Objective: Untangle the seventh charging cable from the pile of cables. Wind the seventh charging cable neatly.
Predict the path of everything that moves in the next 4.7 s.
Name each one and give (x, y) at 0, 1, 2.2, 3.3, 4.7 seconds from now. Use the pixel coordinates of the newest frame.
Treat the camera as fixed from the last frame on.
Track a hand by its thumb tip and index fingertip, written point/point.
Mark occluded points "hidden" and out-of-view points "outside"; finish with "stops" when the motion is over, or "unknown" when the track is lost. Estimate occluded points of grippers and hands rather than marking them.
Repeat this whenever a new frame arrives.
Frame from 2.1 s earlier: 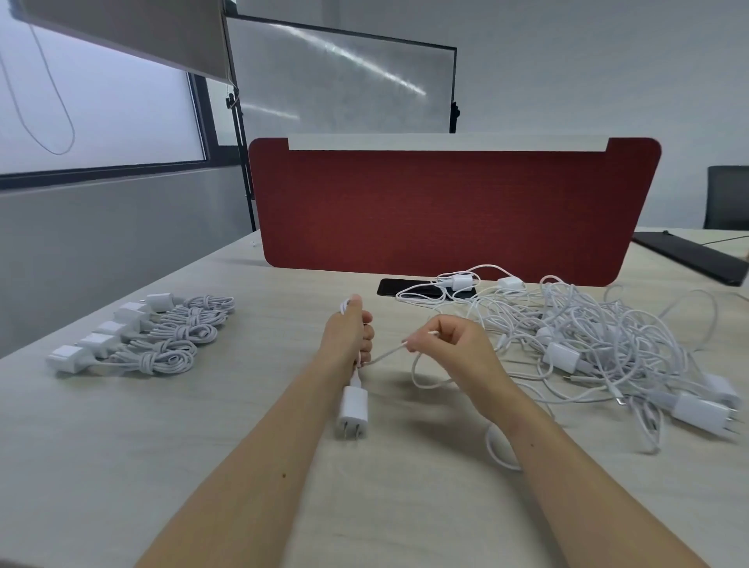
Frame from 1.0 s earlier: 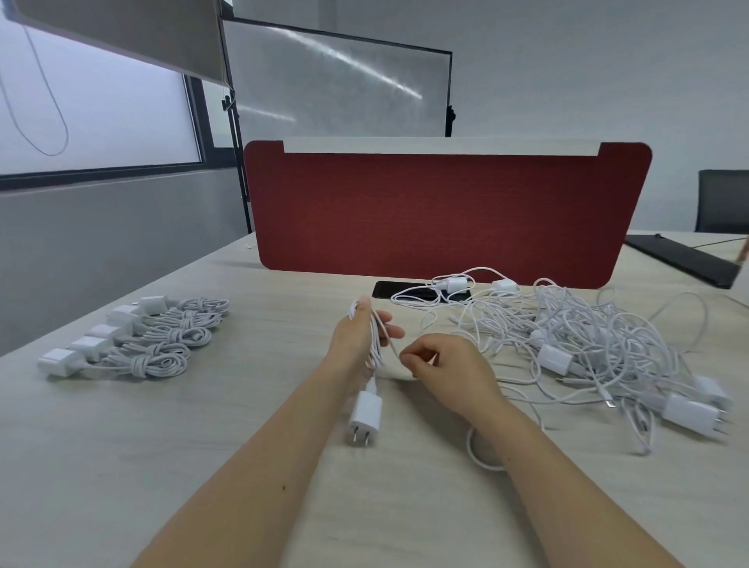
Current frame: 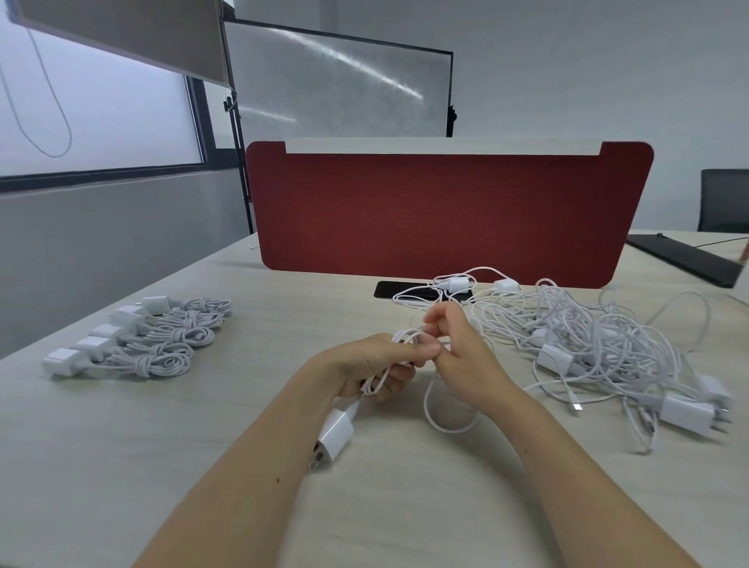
white charger with cable: (374, 381) (360, 353) (378, 371) (419, 360) (384, 351)
left hand: (440, 341)/(413, 361) (354, 299)/(378, 309) (425, 332)/(417, 357) (443, 380)/(439, 393) (431, 307)/(443, 328)
right hand: (423, 338)/(423, 327) (394, 356)/(395, 360) (417, 330)/(431, 309) (472, 278)/(451, 275) (437, 305)/(441, 323)

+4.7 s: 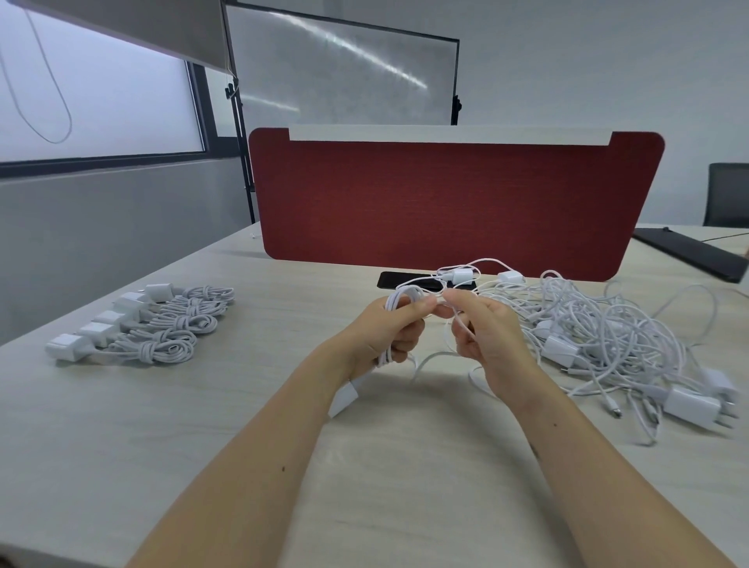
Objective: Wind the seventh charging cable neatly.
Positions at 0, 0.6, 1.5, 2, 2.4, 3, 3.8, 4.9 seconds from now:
white charger with cable: (389, 340) (383, 330) (398, 344) (380, 338) (359, 341) (374, 343) (392, 363) (420, 314)
left hand: (437, 296)/(448, 317) (417, 286)/(429, 294) (432, 286)/(444, 305) (386, 273)/(401, 302) (354, 282)/(373, 303) (393, 285)/(414, 300) (439, 321)/(431, 338) (406, 281)/(408, 314)
right hand: (442, 294)/(446, 312) (457, 299)/(449, 294) (444, 301)/(446, 328) (413, 361)/(397, 370) (419, 357)/(411, 386) (464, 348)/(455, 333) (437, 327)/(416, 317) (433, 303)/(428, 305)

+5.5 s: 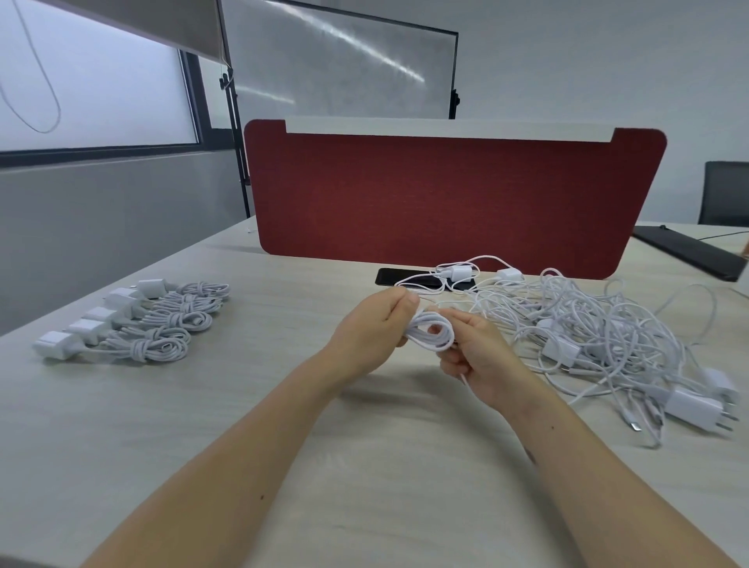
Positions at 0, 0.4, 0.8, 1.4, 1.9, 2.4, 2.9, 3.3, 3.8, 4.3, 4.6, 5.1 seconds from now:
white charger with cable: (424, 329) (396, 320) (428, 336) (391, 318) (420, 329) (405, 339) (403, 308) (404, 338) (416, 316) (412, 310) (407, 349) (399, 322)
left hand: (412, 291)/(408, 320) (385, 287)/(373, 313) (424, 297)/(419, 330) (381, 284)/(369, 308) (411, 280)/(399, 314) (399, 303)/(407, 302) (375, 271)/(387, 268) (399, 299)/(404, 298) (403, 273)/(420, 283) (401, 277)/(422, 306) (428, 323)/(425, 338) (398, 310)/(416, 319)
right hand: (426, 314)/(423, 321) (399, 341)/(388, 364) (437, 290)/(434, 316) (395, 334)/(390, 361) (421, 322)/(410, 339) (419, 309)/(417, 336) (385, 339)/(373, 363) (413, 301)/(420, 330) (426, 318)/(422, 308) (426, 293)/(419, 312) (428, 312)/(435, 337) (419, 325)/(412, 317)

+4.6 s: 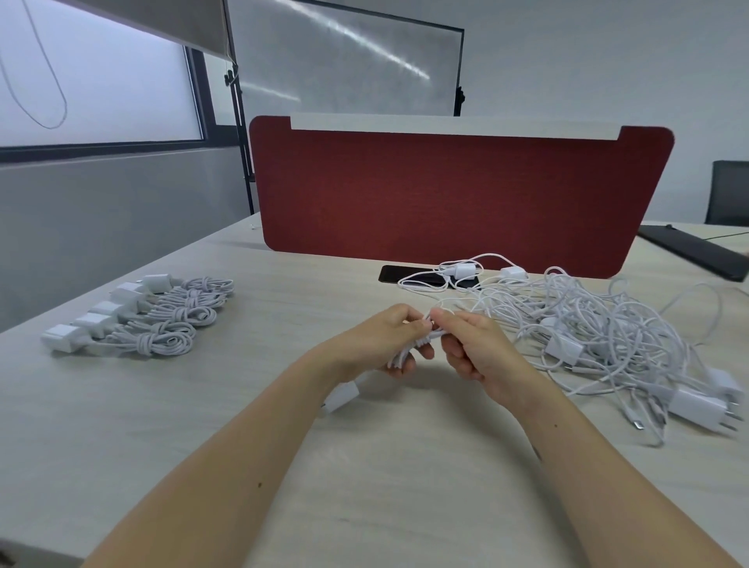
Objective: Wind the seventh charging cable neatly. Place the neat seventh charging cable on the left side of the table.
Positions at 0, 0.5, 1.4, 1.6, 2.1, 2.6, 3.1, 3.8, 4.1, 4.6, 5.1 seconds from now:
white charger with cable: (410, 345) (402, 319) (401, 332) (402, 332) (411, 340) (413, 333) (414, 342) (384, 356) (293, 389) (156, 392) (147, 354)
left hand: (431, 319)/(428, 334) (401, 306)/(420, 315) (414, 304)/(430, 317) (417, 305)/(429, 315) (426, 320)/(432, 330) (420, 317)/(431, 312) (422, 333)/(418, 320) (394, 368)/(384, 345) (298, 402)/(302, 366) (123, 377)/(146, 367) (123, 358)/(145, 318)
right hand: (431, 309)/(438, 333) (422, 321)/(415, 313) (423, 318)/(425, 313) (427, 319)/(425, 311) (435, 319)/(444, 314) (437, 317)/(437, 309) (426, 330)/(426, 313) (410, 354)/(405, 341) (322, 393)/(312, 380) (156, 398)/(160, 387) (149, 364)/(154, 355)

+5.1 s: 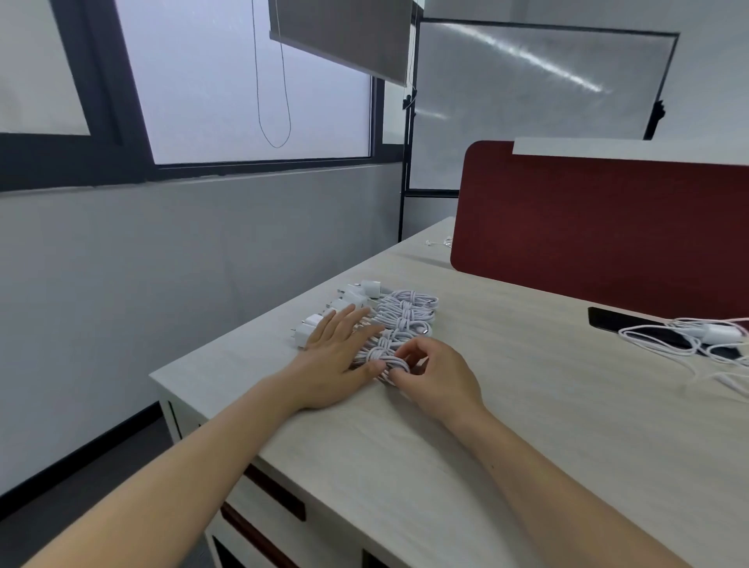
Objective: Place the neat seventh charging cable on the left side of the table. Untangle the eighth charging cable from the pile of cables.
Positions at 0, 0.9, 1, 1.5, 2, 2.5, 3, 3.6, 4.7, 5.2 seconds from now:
white charger with cable: (379, 357) (403, 357) stops
white charger with cable: outside outside outside outside outside outside outside (746, 403) (674, 487) (630, 423)
left hand: (382, 362)/(383, 324) (461, 357)/(473, 344) (510, 370)/(527, 359) outside outside outside outside outside outside (610, 345)/(623, 344)
right hand: (393, 370)/(398, 363) (516, 365)/(506, 354) (571, 377)/(559, 364) outside outside outside outside outside outside (714, 430)/(687, 422)

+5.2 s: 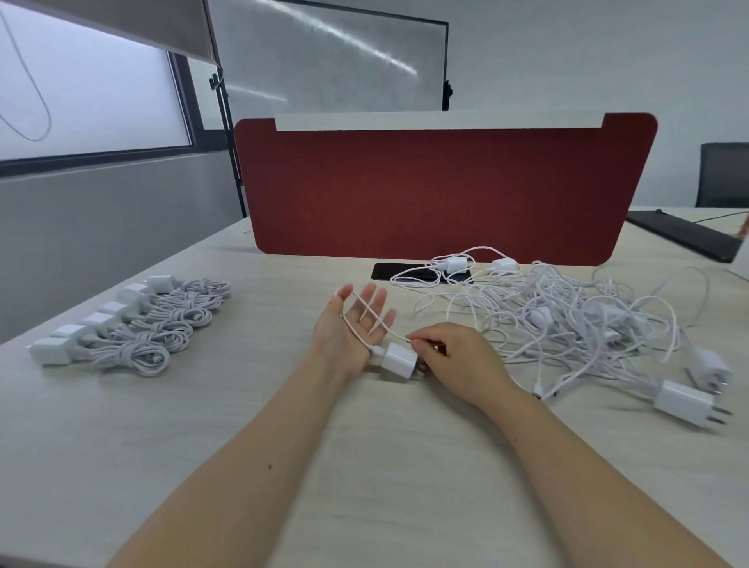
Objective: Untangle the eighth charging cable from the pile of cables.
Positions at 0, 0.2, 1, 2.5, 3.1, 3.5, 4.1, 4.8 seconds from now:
white charger with cable: (384, 351) (370, 353) (393, 384) (377, 358) (356, 365) (387, 385) (384, 360) (361, 358)
left hand: (350, 292)/(358, 288) (333, 299)/(338, 298) (419, 295)/(421, 340) (339, 296)/(368, 306) (335, 281)/(346, 312) (411, 290)/(417, 353) (372, 288)/(406, 296) (336, 293)/(344, 307)
right hand: (415, 338)/(404, 338) (417, 344)/(425, 357) (433, 314)/(435, 321) (411, 342)/(398, 337) (430, 318)/(438, 336) (433, 314)/(434, 329) (425, 329)/(424, 344) (421, 351)/(428, 355)

